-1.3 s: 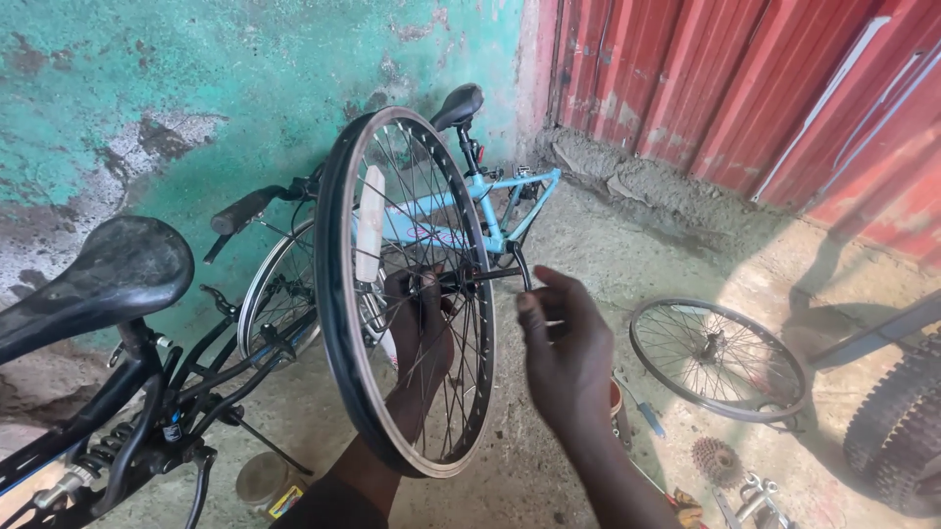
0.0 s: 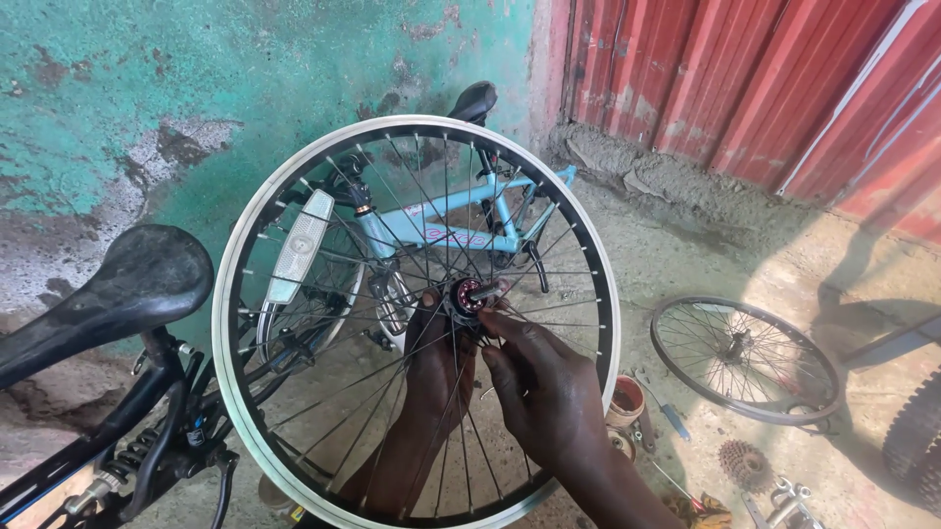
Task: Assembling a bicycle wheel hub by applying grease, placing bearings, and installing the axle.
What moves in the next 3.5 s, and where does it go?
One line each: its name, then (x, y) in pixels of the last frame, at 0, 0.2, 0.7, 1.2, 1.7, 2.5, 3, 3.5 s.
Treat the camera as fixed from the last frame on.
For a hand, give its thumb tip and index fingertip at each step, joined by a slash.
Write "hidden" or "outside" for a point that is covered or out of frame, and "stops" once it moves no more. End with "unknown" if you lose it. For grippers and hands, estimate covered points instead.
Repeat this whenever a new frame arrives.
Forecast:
black and silver bicycle wheel with white reflector: (426, 312) (430, 312) (437, 321) (437, 329) (437, 310) (458, 292) (464, 291) (434, 290)
dirty olive-yellow rag: (709, 514) (709, 514) (709, 514) (709, 514) (709, 514) (667, 443) (658, 470) (658, 470)
left hand: (432, 302)/(457, 290) (433, 304)/(466, 295) (440, 309)/(469, 303) (450, 307)/(471, 302) (469, 303)/(487, 318) (466, 293)/(480, 303) (476, 292)/(485, 305) (478, 283)/(485, 299)
right hand: (492, 356)/(489, 317) (489, 363)/(485, 320) (484, 364)/(480, 324) (504, 370)/(506, 328) (689, 383)/(701, 378) (675, 464)/(688, 472) (614, 394)/(613, 392) (616, 392)/(616, 378)

